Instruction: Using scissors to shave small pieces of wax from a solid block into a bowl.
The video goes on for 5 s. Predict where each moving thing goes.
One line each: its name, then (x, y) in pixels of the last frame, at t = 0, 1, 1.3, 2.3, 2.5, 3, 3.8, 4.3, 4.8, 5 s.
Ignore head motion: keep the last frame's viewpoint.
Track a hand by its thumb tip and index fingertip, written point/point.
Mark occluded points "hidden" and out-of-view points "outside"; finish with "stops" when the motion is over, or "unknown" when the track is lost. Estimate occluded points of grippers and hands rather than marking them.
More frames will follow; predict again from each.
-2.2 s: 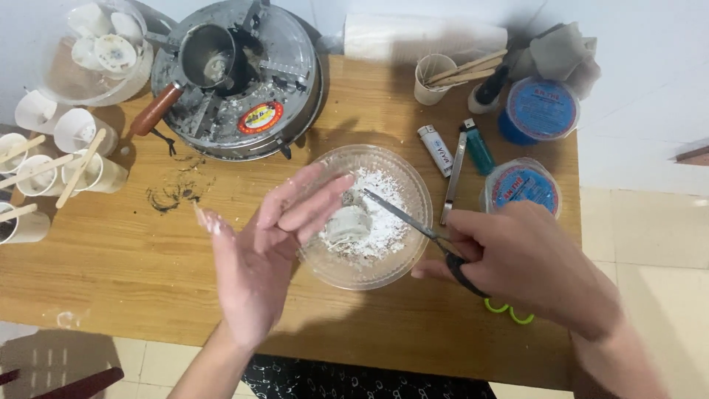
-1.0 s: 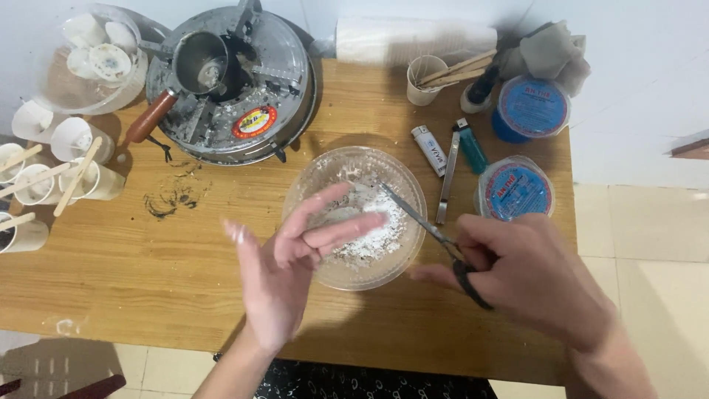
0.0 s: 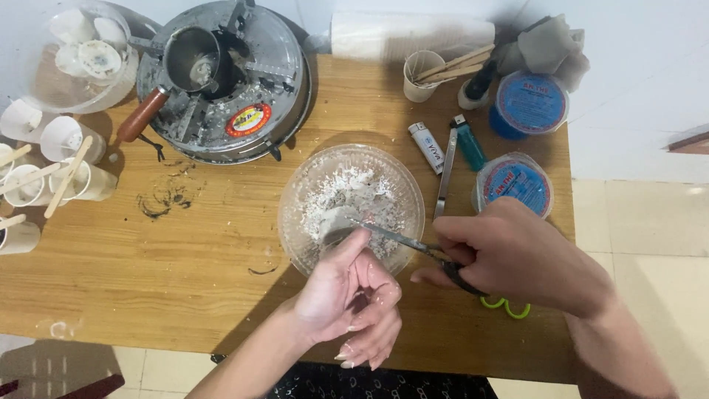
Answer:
black-handled scissors: (425, 248) (423, 239) (430, 255) (436, 273) (441, 260) (447, 233) (431, 256) (464, 241) (441, 262) (403, 272)
left hand: (368, 232)/(353, 323) (371, 217)/(347, 338) (379, 207)/(351, 330) (367, 260)/(353, 333) (369, 250)/(346, 350) (374, 239)/(360, 232) (375, 215)/(418, 236) (348, 200)/(361, 201) (258, 177)/(301, 152) (223, 188)/(318, 189)
right hand: (420, 272)/(479, 258) (423, 256)/(478, 253) (427, 274)/(479, 267) (430, 297)/(501, 283) (435, 281)/(498, 271) (487, 218)/(502, 255) (449, 254)/(481, 270) (479, 250)/(526, 260) (427, 296)/(485, 297) (384, 302)/(454, 306)

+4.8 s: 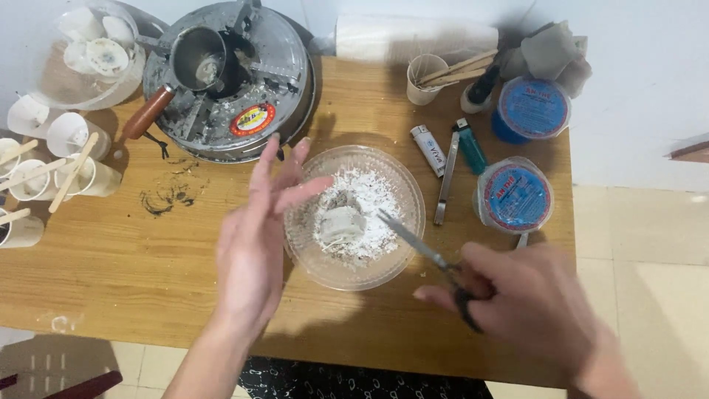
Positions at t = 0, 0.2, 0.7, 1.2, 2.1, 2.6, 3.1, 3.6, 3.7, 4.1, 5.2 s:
black-handled scissors: (441, 263) (403, 272) (383, 257) (379, 264) (414, 256) (429, 240) (431, 245) (430, 244) (434, 239) (439, 242) (434, 231)
left hand: (263, 174)/(305, 151) (228, 184)/(321, 187) (259, 213)/(350, 192) (224, 218)/(337, 193) (189, 269)/(289, 177) (320, 246)/(320, 221) (358, 233)/(353, 232) (389, 281)/(390, 195) (360, 262)/(351, 183) (369, 275)/(362, 176) (328, 233)/(309, 184)
right hand: (426, 297)/(484, 299) (384, 301)/(453, 307) (366, 274)/(427, 290) (360, 284)/(427, 295) (391, 277)/(457, 287) (423, 252)/(486, 281) (456, 241)/(487, 283) (486, 240)/(477, 273) (497, 242)/(483, 271) (459, 246)/(490, 268) (428, 258)/(489, 258)

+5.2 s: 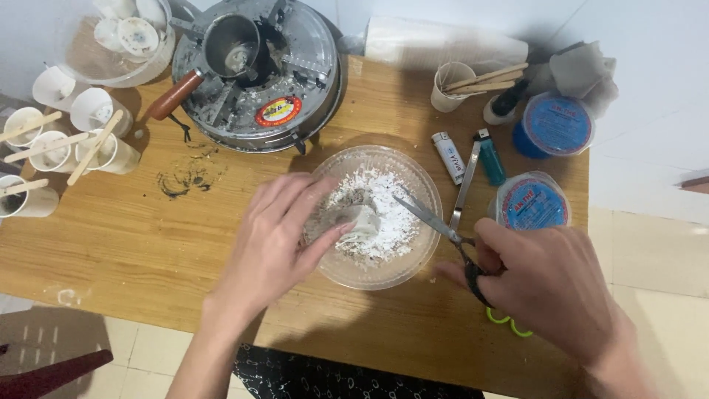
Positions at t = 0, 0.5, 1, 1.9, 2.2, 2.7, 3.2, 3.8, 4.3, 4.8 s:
black-handled scissors: (453, 237) (445, 232) (430, 224) (409, 205) (419, 205) (435, 192) (430, 189) (429, 196) (429, 207) (420, 237)
white wax block: (359, 222) (357, 220) (349, 201) (367, 188) (368, 195) (369, 200) (381, 206) (376, 219) (376, 223) (363, 208)
left hand: (349, 230)/(335, 180) (359, 238)/(352, 203) (357, 211)/(331, 192) (372, 205)/(343, 190) (376, 209)/(351, 191) (371, 222)/(350, 192) (364, 214)/(361, 180) (373, 260)/(364, 183) (386, 249)/(372, 220) (354, 219)/(348, 203)
right hand: (444, 263)/(507, 269) (429, 263)/(494, 260) (398, 256)/(461, 257) (385, 228)/(437, 237) (398, 234)/(451, 235) (402, 233)/(467, 222) (400, 227)/(456, 226) (397, 240)/(462, 234) (400, 244)/(463, 234) (393, 302)/(470, 257)

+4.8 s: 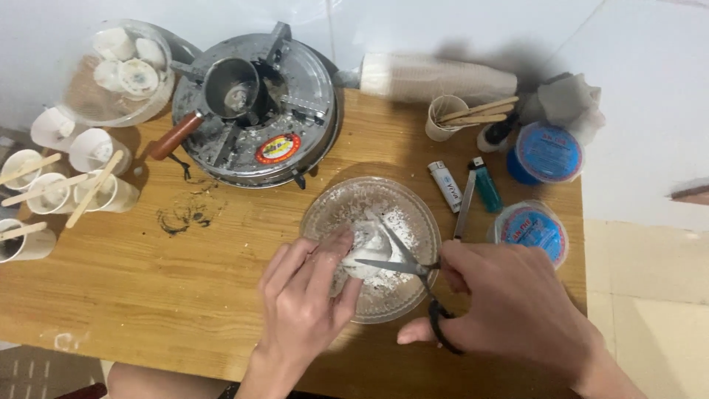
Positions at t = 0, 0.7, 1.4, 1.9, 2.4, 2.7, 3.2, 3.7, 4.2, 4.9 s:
black-handled scissors: (421, 270) (423, 271) (420, 278) (429, 274) (405, 229) (429, 246) (381, 238) (387, 245) stops
white wax block: (366, 253) (358, 251) (361, 253) (355, 253) (341, 253) (339, 258) (342, 262) (340, 258) (339, 258) (323, 251)
left hand: (356, 262)/(350, 245) (338, 258)/(341, 238) (340, 260)/(345, 241) (335, 253)/(338, 239) (336, 262)/(324, 242) (328, 269)/(326, 244) (331, 269)/(328, 249) (336, 264)/(328, 245) (334, 261)/(326, 244) (322, 260)/(307, 238)
right hand: (397, 339)/(472, 292) (413, 302)/(473, 296) (400, 322)/(470, 306) (419, 311)/(483, 295) (462, 243)/(462, 245) (462, 261)/(477, 254) (446, 257)/(439, 262) (444, 327)/(452, 318) (442, 306)/(445, 314) (381, 258)/(403, 268)

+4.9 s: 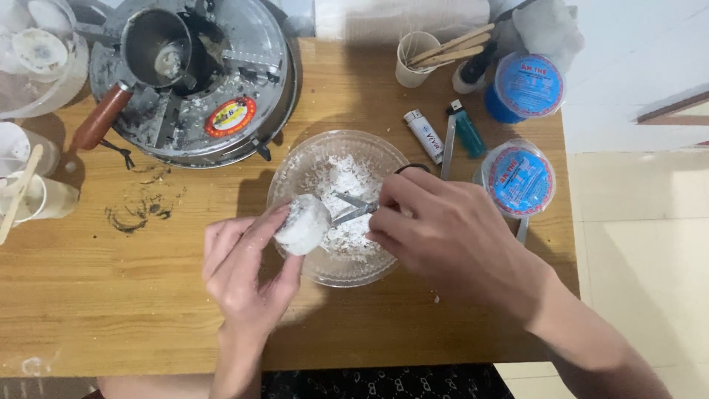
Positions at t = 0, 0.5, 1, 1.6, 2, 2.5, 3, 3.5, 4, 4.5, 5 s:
black-handled scissors: (366, 208) (366, 208) (366, 208) (366, 208) (366, 208) (366, 208) (373, 207) (371, 205) (421, 208) (426, 221) (435, 230)
white wax block: (302, 224) (314, 224) (312, 225) (309, 225) (301, 225) (303, 222) (308, 224) (304, 222) (304, 218) (311, 213) (321, 213)
left hand: (304, 234)/(283, 213) (314, 229)/(294, 214) (314, 228)/(294, 213) (308, 232)/(291, 215) (299, 230)/(282, 215) (302, 232)/(284, 209) (306, 230)/(290, 212) (300, 233)/(284, 211) (305, 234)/(283, 206) (305, 227)/(293, 203) (307, 226)/(301, 201)
right hand: (368, 223)/(393, 230) (458, 304)/(447, 296) (440, 300)/(443, 297) (390, 190)/(392, 190) (346, 181)/(368, 170) (354, 160)/(335, 156) (409, 222)/(379, 180) (427, 214)/(375, 174) (455, 227)/(466, 194) (440, 282)/(485, 219) (444, 270)/(481, 225)

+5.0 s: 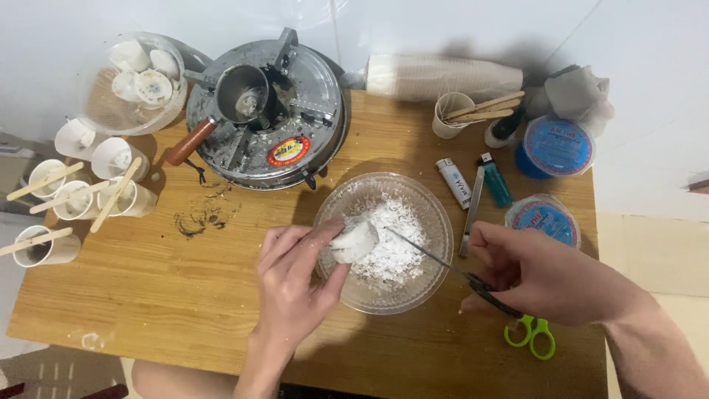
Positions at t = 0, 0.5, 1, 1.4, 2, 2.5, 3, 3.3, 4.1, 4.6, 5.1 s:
black-handled scissors: (456, 272) (452, 272) (442, 268) (435, 278) (444, 276) (452, 275) (444, 264) (436, 266) (428, 275) (425, 272) (427, 279)
white wax block: (353, 241) (373, 254) (356, 243) (361, 241) (354, 240) (370, 248) (367, 248) (365, 239) (373, 248) (367, 243) (372, 242)
left hand: (340, 250)/(339, 228) (363, 260)/(363, 239) (340, 251)/(344, 233) (353, 252)/(349, 230) (345, 258)/(339, 231) (356, 261)/(356, 234) (354, 257)/(355, 236) (357, 260)/(351, 233) (358, 261)/(358, 240) (353, 248)/(353, 235) (354, 243)/(360, 238)
right hand: (461, 309)/(499, 270) (453, 310)/(476, 280) (435, 326)/(485, 277) (431, 340)/(475, 280) (441, 338)/(486, 285) (446, 322)/(494, 280) (462, 295)/(471, 263) (431, 330)/(469, 263) (430, 313)/(472, 281) (414, 327)/(474, 281) (421, 325)/(475, 286)

